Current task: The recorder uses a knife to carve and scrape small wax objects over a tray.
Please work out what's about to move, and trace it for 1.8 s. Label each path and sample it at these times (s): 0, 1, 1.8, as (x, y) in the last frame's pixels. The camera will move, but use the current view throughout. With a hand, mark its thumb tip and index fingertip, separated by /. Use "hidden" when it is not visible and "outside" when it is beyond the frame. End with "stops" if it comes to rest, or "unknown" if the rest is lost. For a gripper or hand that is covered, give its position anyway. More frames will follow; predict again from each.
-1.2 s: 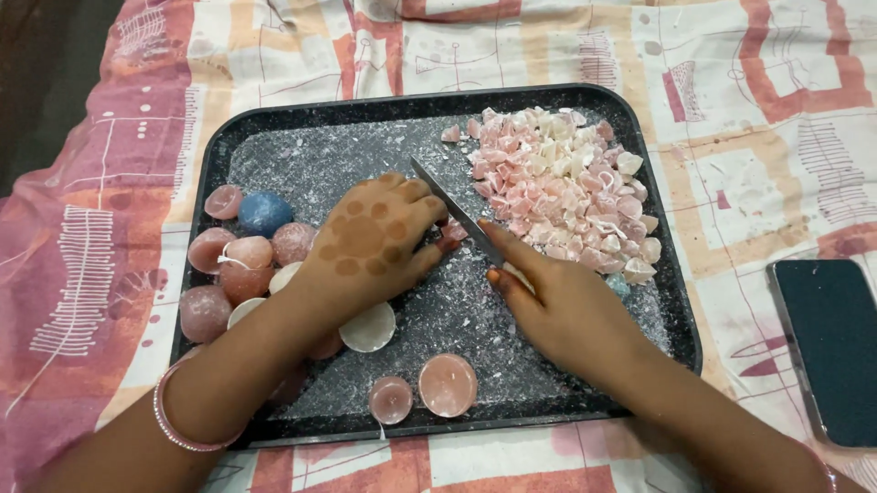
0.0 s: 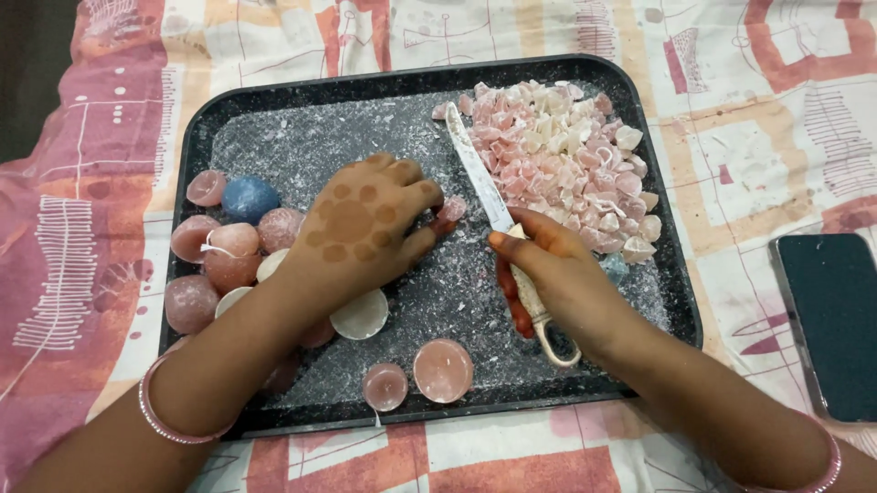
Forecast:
knife with cream handle: (504, 230) (479, 231) (500, 231)
right hand: (497, 237)/(480, 232) (491, 277)/(476, 194) (495, 240)/(480, 217)

